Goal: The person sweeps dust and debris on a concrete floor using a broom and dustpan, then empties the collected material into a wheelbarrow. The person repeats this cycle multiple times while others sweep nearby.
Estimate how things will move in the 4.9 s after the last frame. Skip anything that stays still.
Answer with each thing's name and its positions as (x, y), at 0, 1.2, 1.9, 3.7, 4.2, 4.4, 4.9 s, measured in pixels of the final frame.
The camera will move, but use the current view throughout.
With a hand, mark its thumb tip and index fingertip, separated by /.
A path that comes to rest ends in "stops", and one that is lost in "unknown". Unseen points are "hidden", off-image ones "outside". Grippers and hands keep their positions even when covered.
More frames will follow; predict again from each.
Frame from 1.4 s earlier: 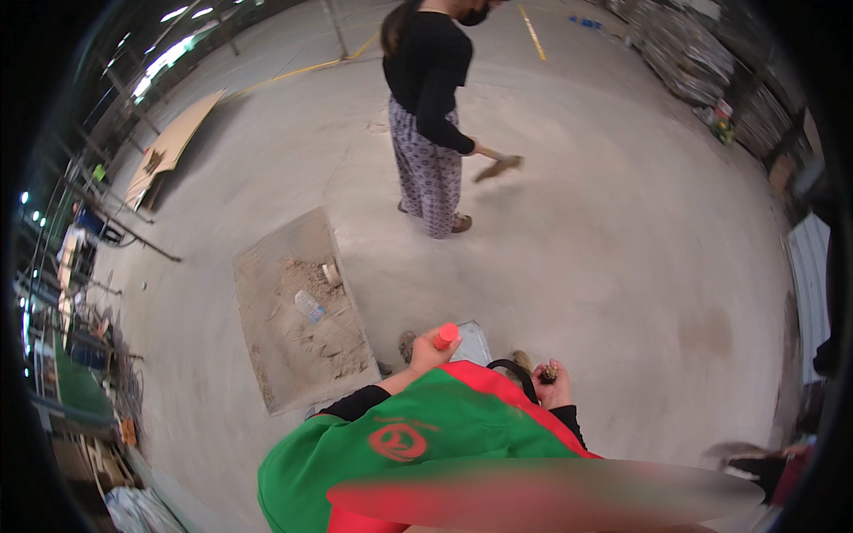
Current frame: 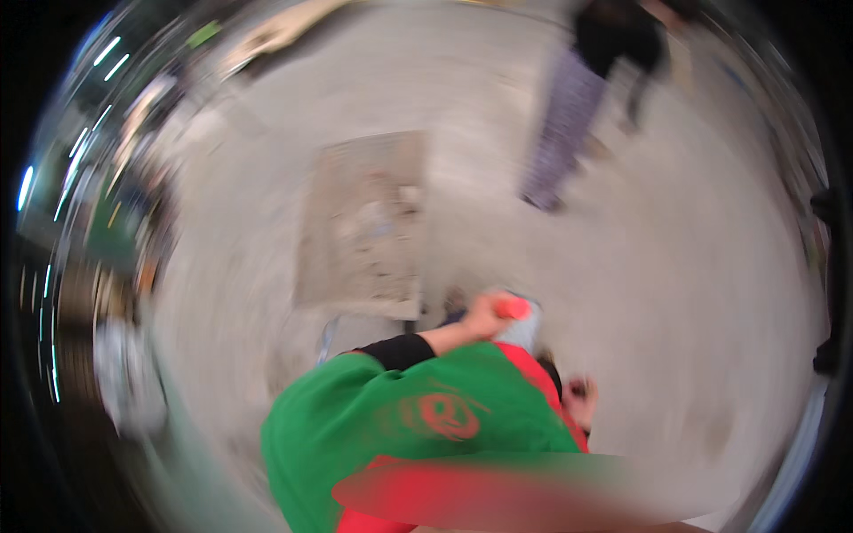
metal dustpan with long red-grip handle: (520, 329) (464, 271) (454, 272) (453, 285) (455, 284) (456, 283) (465, 260)
straw broom with yellow handle: (573, 386) (562, 320) (551, 314) (547, 312) (548, 315) (547, 315) (530, 305)
left hand: (520, 311)/(512, 305) (456, 218)/(447, 220) (447, 230)/(436, 231) (455, 251)/(445, 246) (459, 249)/(450, 244) stops
right hand: (592, 378)/(588, 384) (601, 300)/(597, 306) (582, 295)/(581, 301) (567, 295)/(565, 301) (571, 299)/(569, 305) (571, 300)/(569, 306) (567, 313)/(562, 317)

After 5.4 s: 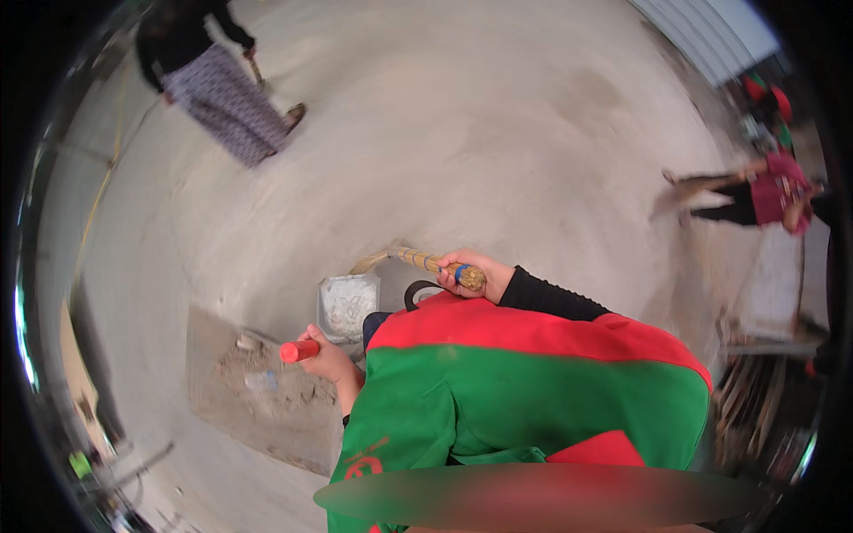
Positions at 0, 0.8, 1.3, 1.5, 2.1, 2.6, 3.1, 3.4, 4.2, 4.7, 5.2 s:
metal dustpan with long red-grip handle: (348, 306) (411, 216) (399, 230) (401, 222) (391, 196) (374, 186) (357, 193) (345, 207) (294, 262) (268, 207) (264, 164)
straw broom with yellow handle: (416, 259) (518, 294) (521, 324) (498, 246) (488, 167) (443, 142) (384, 125) (338, 167) (338, 100) (245, 174) (312, 112)
left hand: (312, 325)/(312, 331) (343, 204)/(342, 208) (347, 199)/(344, 204) (344, 202)/(340, 205) (333, 212)/(334, 219) (342, 229)/(343, 235) (342, 238)/(346, 243) (325, 233)/(329, 241) (275, 249)/(278, 258) (258, 226)/(262, 231) (241, 202)/(243, 206)
right hand: (441, 262)/(443, 267) (509, 343)/(510, 348) (501, 305)/(505, 313) (478, 258)/(480, 260) (499, 226)/(501, 225) (448, 150)/(451, 150) (424, 150)/(426, 148) (397, 161)/(395, 160) (362, 113)/(365, 111) (277, 148)/(283, 146) (341, 103)/(346, 102)

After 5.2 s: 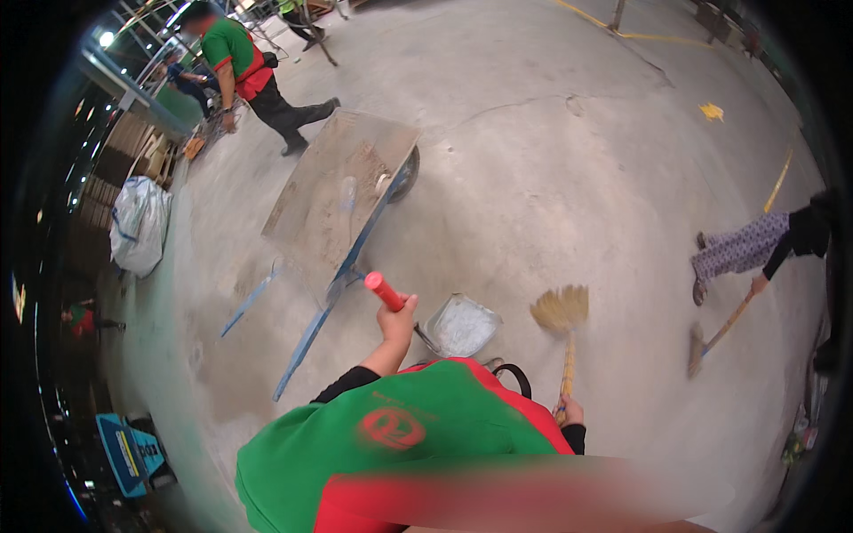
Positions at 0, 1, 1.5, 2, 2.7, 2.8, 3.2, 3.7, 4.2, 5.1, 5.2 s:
metal dustpan with long red-grip handle: (460, 328) (492, 295) (514, 281) (520, 255) (535, 255) (537, 258) (524, 268) (510, 269) (491, 257) (471, 361) (473, 369)
straw broom with yellow handle: (569, 353) (560, 407) (580, 278) (591, 428) (524, 374) (521, 390) (517, 438) (338, 372) (422, 389) (290, 381) (298, 388)
left hand: (414, 298)/(409, 301) (458, 260)/(454, 255) (465, 207)/(461, 204) (499, 186)/(495, 183) (524, 189)/(523, 183) (524, 193)/(524, 188) (527, 204)/(529, 200) (529, 209)/(535, 206) (532, 219)/(541, 212) (529, 336)/(538, 333) (534, 342)/(543, 338)
right hand: (564, 392)/(562, 398) (519, 434)/(518, 436) (563, 310)/(562, 313) (554, 441)/(547, 445) (462, 417)/(460, 423) (462, 423)/(460, 431) (433, 423)/(433, 427) (340, 333)/(332, 332) (407, 348)/(404, 350) (300, 353)/(297, 354) (306, 362)/(303, 363)

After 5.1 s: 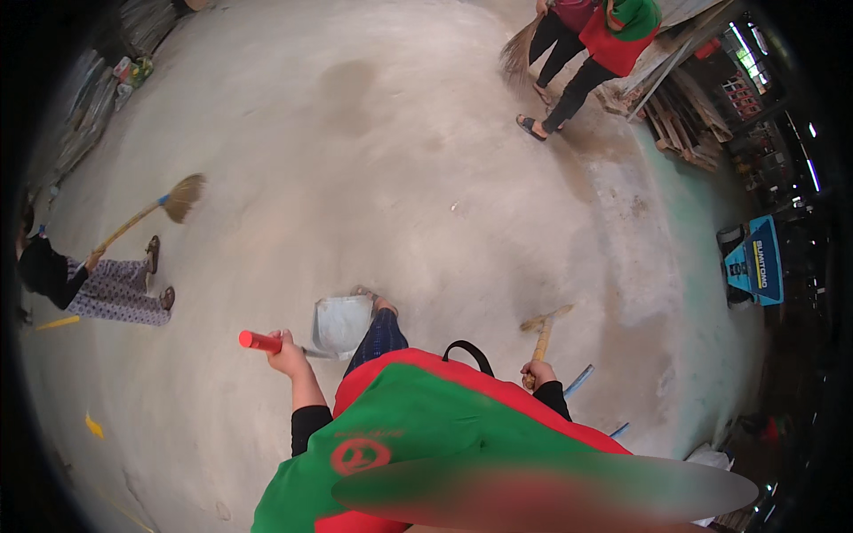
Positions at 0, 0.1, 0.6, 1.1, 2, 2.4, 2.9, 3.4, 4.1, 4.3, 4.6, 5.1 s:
metal dustpan with long red-grip handle: (341, 326) (342, 319) (311, 293) (327, 259) (418, 135) (436, 109) (426, 106) (418, 89) (423, 92) (425, 93) (418, 109) (420, 145)
straw broom with yellow handle: (541, 342) (533, 334) (379, 238) (403, 204) (578, 272) (540, 182) (453, 95) (484, 55) (379, 84) (378, 81) (426, 59) (385, 100)
left hand: (285, 331)/(278, 331) (283, 325)/(276, 325) (272, 307)/(266, 308) (278, 290)/(272, 291) (378, 145)/(373, 147) (392, 104)/(389, 105) (390, 96)/(389, 96) (392, 98)/(389, 98) (421, 106)/(420, 106) (417, 106)/(415, 106) (418, 134)/(422, 133) (439, 168)/(443, 169)
right hand: (521, 369)/(525, 369) (517, 359)/(520, 359) (403, 289)/(407, 289) (474, 260)/(474, 254) (564, 300)/(563, 305) (545, 205)/(545, 210) (514, 121)/(509, 123) (507, 77)/(509, 74) (434, 76)/(431, 79) (446, 66)/(440, 67) (472, 60)/(469, 60) (407, 97)/(410, 96)

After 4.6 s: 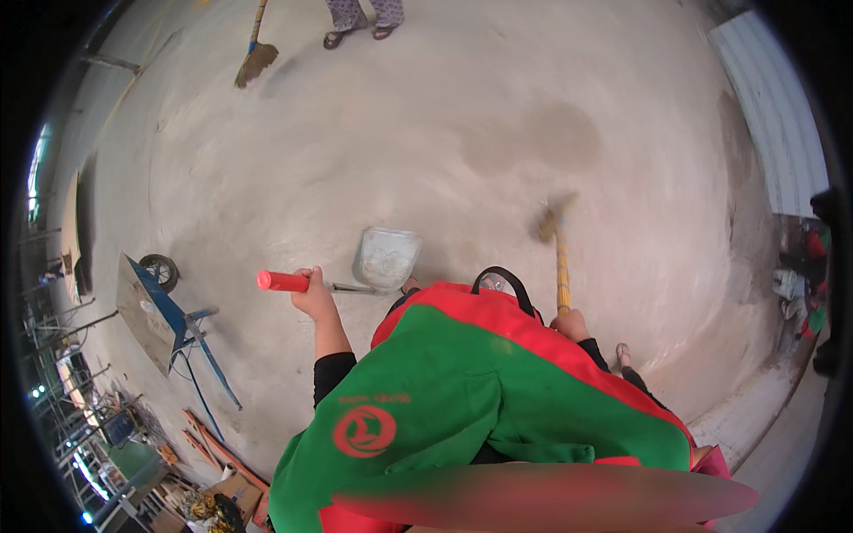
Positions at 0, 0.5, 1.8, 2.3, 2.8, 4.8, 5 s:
metal dustpan with long red-grip handle: (385, 260) (345, 267) (315, 255) (315, 275) (312, 296) (360, 308) (357, 306)
straw broom with yellow handle: (561, 256) (452, 207) (344, 119) (301, 199) (325, 167) (512, 321) (480, 281)
left hand: (316, 268)/(311, 273) (310, 290)/(305, 295) (297, 324)/(300, 327) (303, 324)/(304, 327) (319, 329)/(319, 333) (337, 338)/(333, 340) (337, 341)/(333, 342)
right hand: (557, 327)/(559, 322) (461, 236)/(464, 240) (404, 106)/(411, 97) (346, 151)/(354, 147) (365, 143)/(373, 135) (506, 325)/(509, 327) (472, 296)/(476, 296)

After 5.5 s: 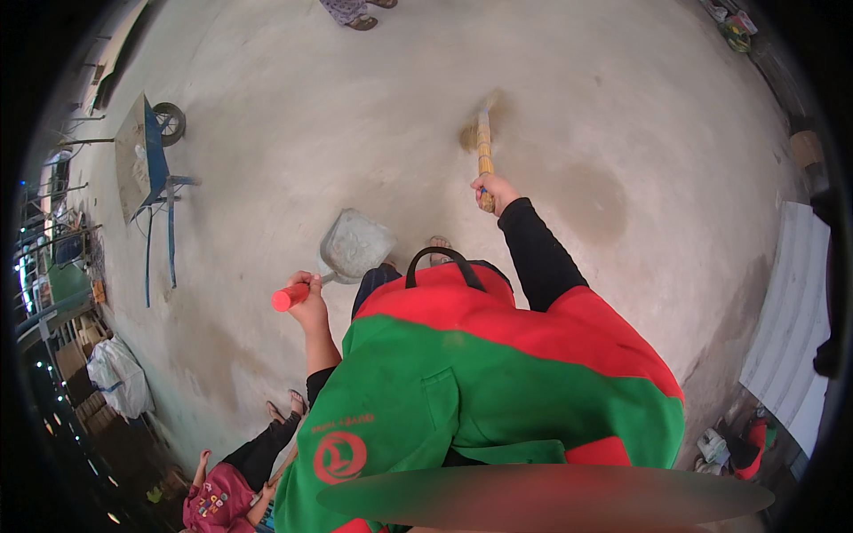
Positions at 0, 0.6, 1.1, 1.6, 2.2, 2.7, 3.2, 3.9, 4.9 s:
metal dustpan with long red-grip handle: (356, 245) (354, 242) (330, 219) (273, 220) (242, 210) (258, 122) (311, 35) (317, 22) (330, 36)
straw broom with yellow handle: (484, 149) (569, 245) (487, 206) (340, 125) (247, 123) (372, 62) (372, 24) (366, 62) (323, 139)
left hand: (317, 276)/(311, 276) (320, 270)/(311, 269) (305, 263)/(298, 264) (237, 247)/(230, 248) (215, 228)/(210, 227) (201, 155)/(200, 157) (245, 47)/(243, 45) (281, 13)/(280, 14) (314, 36)/(312, 35)
right hand: (476, 185)/(481, 185) (552, 317)/(558, 318) (489, 239)/(494, 240) (338, 166)/(345, 172) (272, 156)/(281, 157) (380, 104)/(387, 112) (364, 70)/(366, 86) (339, 95)/(330, 109) (258, 165)/(256, 177)

